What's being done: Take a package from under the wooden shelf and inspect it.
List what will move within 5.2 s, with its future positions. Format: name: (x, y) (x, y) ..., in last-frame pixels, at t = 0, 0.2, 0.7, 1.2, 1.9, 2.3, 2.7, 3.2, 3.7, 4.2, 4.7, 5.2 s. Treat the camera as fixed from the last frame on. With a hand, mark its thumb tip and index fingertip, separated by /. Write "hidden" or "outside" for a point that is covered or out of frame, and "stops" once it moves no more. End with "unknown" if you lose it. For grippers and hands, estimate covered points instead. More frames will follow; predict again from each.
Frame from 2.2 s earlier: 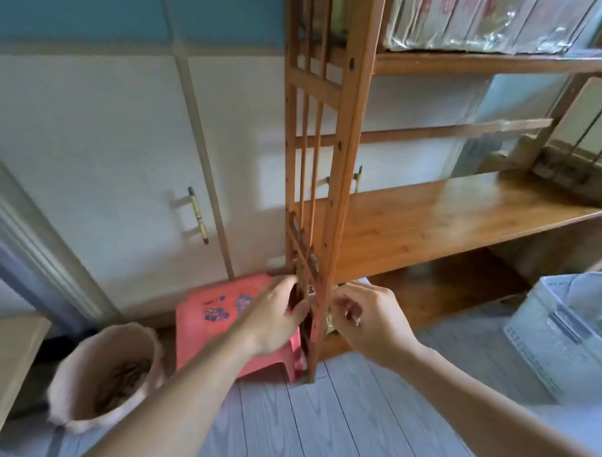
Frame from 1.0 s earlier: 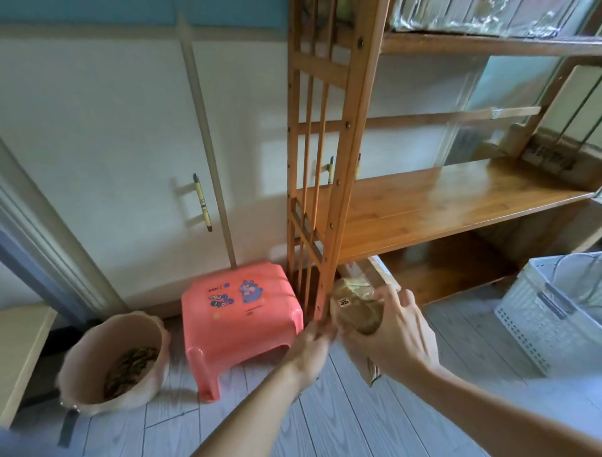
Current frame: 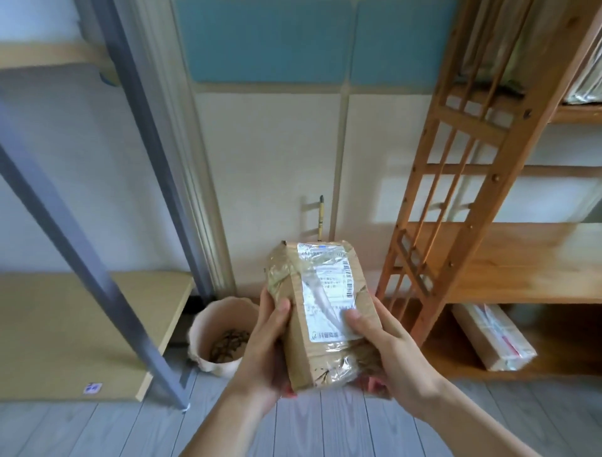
crumpled taped cardboard package: (322, 314) (333, 300) (360, 298) (375, 300) (380, 296) (374, 296) (360, 314) (381, 305) (381, 308) (289, 281) (171, 285) outside
left hand: (293, 299)/(310, 287) (306, 279)/(289, 259) (332, 282)/(331, 256) (341, 277)/(350, 247) (354, 273)/(346, 227) (338, 282)/(345, 243) (341, 291)/(342, 266) (376, 300)/(338, 246) (367, 362)/(348, 271) (274, 315)/(238, 275) (151, 341)/(105, 272) outside
right hand: (341, 313)/(339, 293) (351, 305)/(357, 277) (364, 338)/(391, 278) (377, 380)/(398, 270) (383, 393)/(410, 271) (403, 357)/(415, 273) (399, 329)/(378, 319) (415, 301)/(382, 296) (416, 340)/(391, 313) (336, 301)/(353, 292) (211, 326)/(222, 292) outside

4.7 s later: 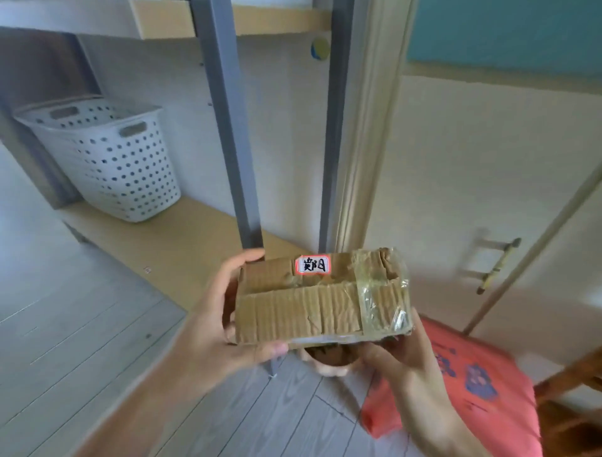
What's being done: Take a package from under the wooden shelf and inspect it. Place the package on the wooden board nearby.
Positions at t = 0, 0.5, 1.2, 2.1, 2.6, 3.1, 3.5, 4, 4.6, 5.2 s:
crumpled taped cardboard package: (322, 298) (161, 265) (187, 238) (204, 239) (210, 235) (194, 240) (190, 241) (185, 246) (182, 240) (182, 240)
left hand: (288, 351)/(273, 264) (70, 256)/(89, 252) (135, 235)/(134, 230) (156, 246)/(155, 238) (167, 215)/(171, 212) (159, 225)/(158, 226) (156, 226)/(156, 227) (147, 227)/(149, 229) (143, 227)/(158, 213) (278, 344)/(295, 341)
right hand: (346, 363)/(365, 323) (152, 275)/(188, 244) (166, 228)/(191, 231) (194, 224)/(214, 229) (191, 230)/(219, 236) (185, 229)/(202, 235) (179, 231)/(200, 235) (172, 234)/(195, 242) (160, 234)/(197, 211) (307, 364)/(339, 328)

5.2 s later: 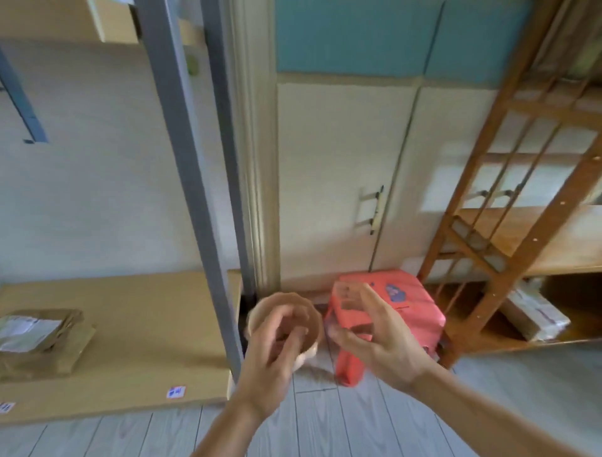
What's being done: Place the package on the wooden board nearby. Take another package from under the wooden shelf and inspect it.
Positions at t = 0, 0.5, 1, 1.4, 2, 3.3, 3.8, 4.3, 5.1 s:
cardboard box with red-printed tape: (529, 309) (529, 309) (529, 309) (521, 300) (522, 319) (372, 318) (388, 329) (395, 324) (393, 320)
left hand: (302, 328)/(312, 318) (437, 345)/(439, 325) outside (581, 302)/(574, 277) (568, 323)/(559, 301) (397, 345)/(385, 322) (412, 355)/(391, 332) (436, 366)/(405, 324) (424, 360)/(429, 332)
right hand: (331, 328)/(335, 288) (441, 352)/(436, 308) outside (555, 308)/(557, 289) (554, 332)/(574, 323) (442, 391)/(449, 354) (459, 348)/(450, 342) (463, 346)/(449, 340) (470, 385)/(445, 323)

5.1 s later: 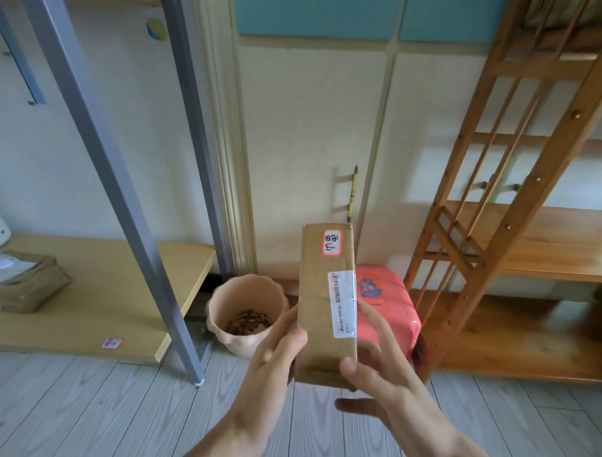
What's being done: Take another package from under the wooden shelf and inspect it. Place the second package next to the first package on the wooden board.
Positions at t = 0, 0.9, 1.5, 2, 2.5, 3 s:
cardboard box with red-printed tape: (327, 303) (336, 331) (318, 312) (281, 350) (89, 346) (99, 289)
left hand: (309, 333)/(329, 306) (306, 341)/(276, 293) (239, 319)/(253, 309) (203, 316)/(222, 338) (23, 326)/(36, 340) (40, 289)/(58, 299)
right hand: (340, 364)/(347, 297) (378, 362)/(382, 316) (386, 330)/(383, 295) (356, 327)/(355, 338) (109, 348)/(165, 317) (120, 305)/(147, 281)

